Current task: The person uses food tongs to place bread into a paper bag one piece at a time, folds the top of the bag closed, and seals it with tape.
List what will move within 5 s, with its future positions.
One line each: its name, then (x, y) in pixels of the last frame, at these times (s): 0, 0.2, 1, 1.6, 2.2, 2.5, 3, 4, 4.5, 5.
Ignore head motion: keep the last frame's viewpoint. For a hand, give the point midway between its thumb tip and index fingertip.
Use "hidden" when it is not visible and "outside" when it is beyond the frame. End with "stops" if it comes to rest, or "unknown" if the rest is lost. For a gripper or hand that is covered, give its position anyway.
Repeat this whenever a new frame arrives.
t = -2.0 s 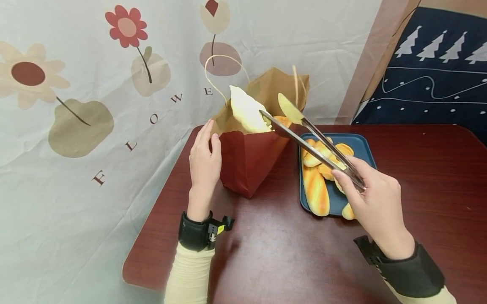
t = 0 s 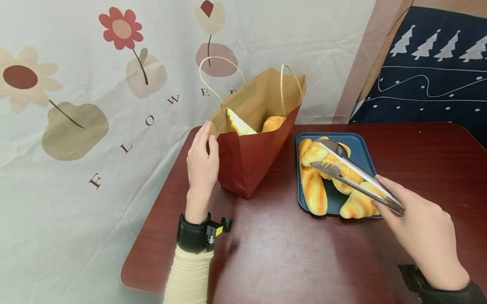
metal food tongs: (356, 177) (356, 176) (349, 170) (340, 166) (345, 169) (346, 169) (348, 168) (350, 165) (352, 157) (358, 151)
small oval bread roll: (314, 153) (314, 153) (314, 153) (314, 153) (314, 153) (316, 150) (319, 148) (317, 141) (319, 128) (318, 115)
right hand: (381, 192) (381, 190) (373, 184) (364, 177) (368, 180) (368, 182) (373, 185) (376, 186) (381, 181) (389, 175)

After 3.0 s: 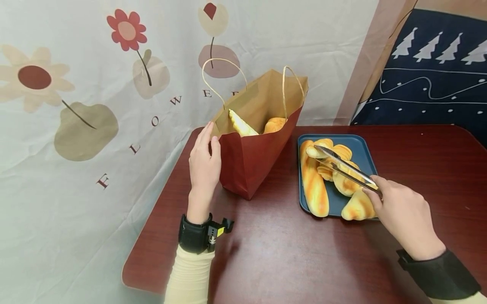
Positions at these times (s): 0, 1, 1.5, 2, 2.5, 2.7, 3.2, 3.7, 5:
metal food tongs: (348, 170) (351, 166) (353, 159) (359, 153) (364, 145) (364, 143) (363, 136) (352, 131) (327, 136)
small oval bread roll: (320, 149) (318, 143) (319, 130) (319, 117) (320, 102) (316, 96) (310, 81) (293, 73) (267, 123)
right hand: (373, 187) (376, 187) (381, 183) (389, 177) (395, 172) (394, 169) (395, 163) (382, 159) (358, 161)

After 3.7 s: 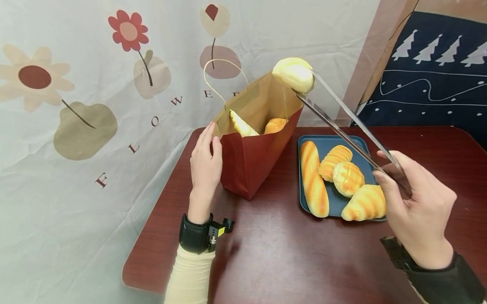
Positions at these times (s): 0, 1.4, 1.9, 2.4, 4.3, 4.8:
metal food tongs: (352, 132) (327, 136) (369, 145) (395, 177) hidden hidden
small oval bread roll: (294, 74) (268, 124) hidden hidden hidden hidden
right hand: (382, 160) (358, 162) (393, 170) (420, 193) unknown

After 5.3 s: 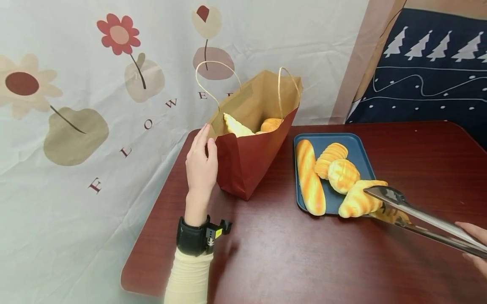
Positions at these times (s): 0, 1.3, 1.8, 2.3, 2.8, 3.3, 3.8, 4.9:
metal food tongs: hidden hidden (423, 190) (420, 178) (413, 157) (396, 137) (369, 118) (317, 119)
large striped croissant: hidden hidden (351, 155) (346, 141) (335, 115) (315, 96) (287, 77) (249, 90)

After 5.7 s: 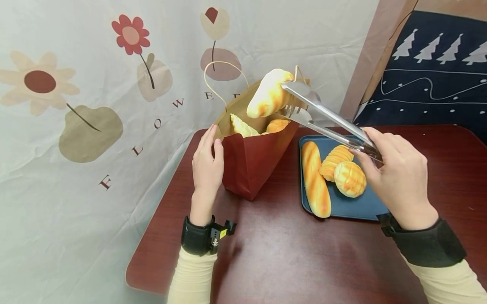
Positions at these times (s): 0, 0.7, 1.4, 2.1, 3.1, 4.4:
metal food tongs: (332, 123) (332, 125) (332, 126) (333, 129) (395, 166) (388, 211)
large striped croissant: (269, 94) (271, 96) (266, 97) (273, 115) stops
right hand: (362, 140) (362, 142) (361, 143) (364, 147) (425, 187) (418, 231)

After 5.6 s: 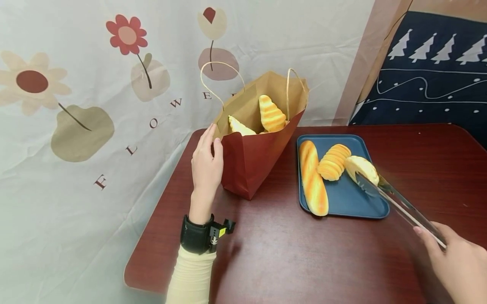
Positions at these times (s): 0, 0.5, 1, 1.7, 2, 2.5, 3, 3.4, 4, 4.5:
metal food tongs: (399, 205) (400, 201) (400, 199) (397, 187) (391, 183) (386, 173) (377, 158) (352, 151) (317, 131) (329, 137)
round crosshatched bun: (361, 171) (363, 164) (363, 162) (357, 147) (349, 143) (343, 132) (326, 106) (297, 102) (240, 123) hidden
right hand: (430, 226) (429, 226) (426, 226) (424, 210) (419, 207) (416, 198) (408, 182) (385, 175) (348, 156) (360, 161)

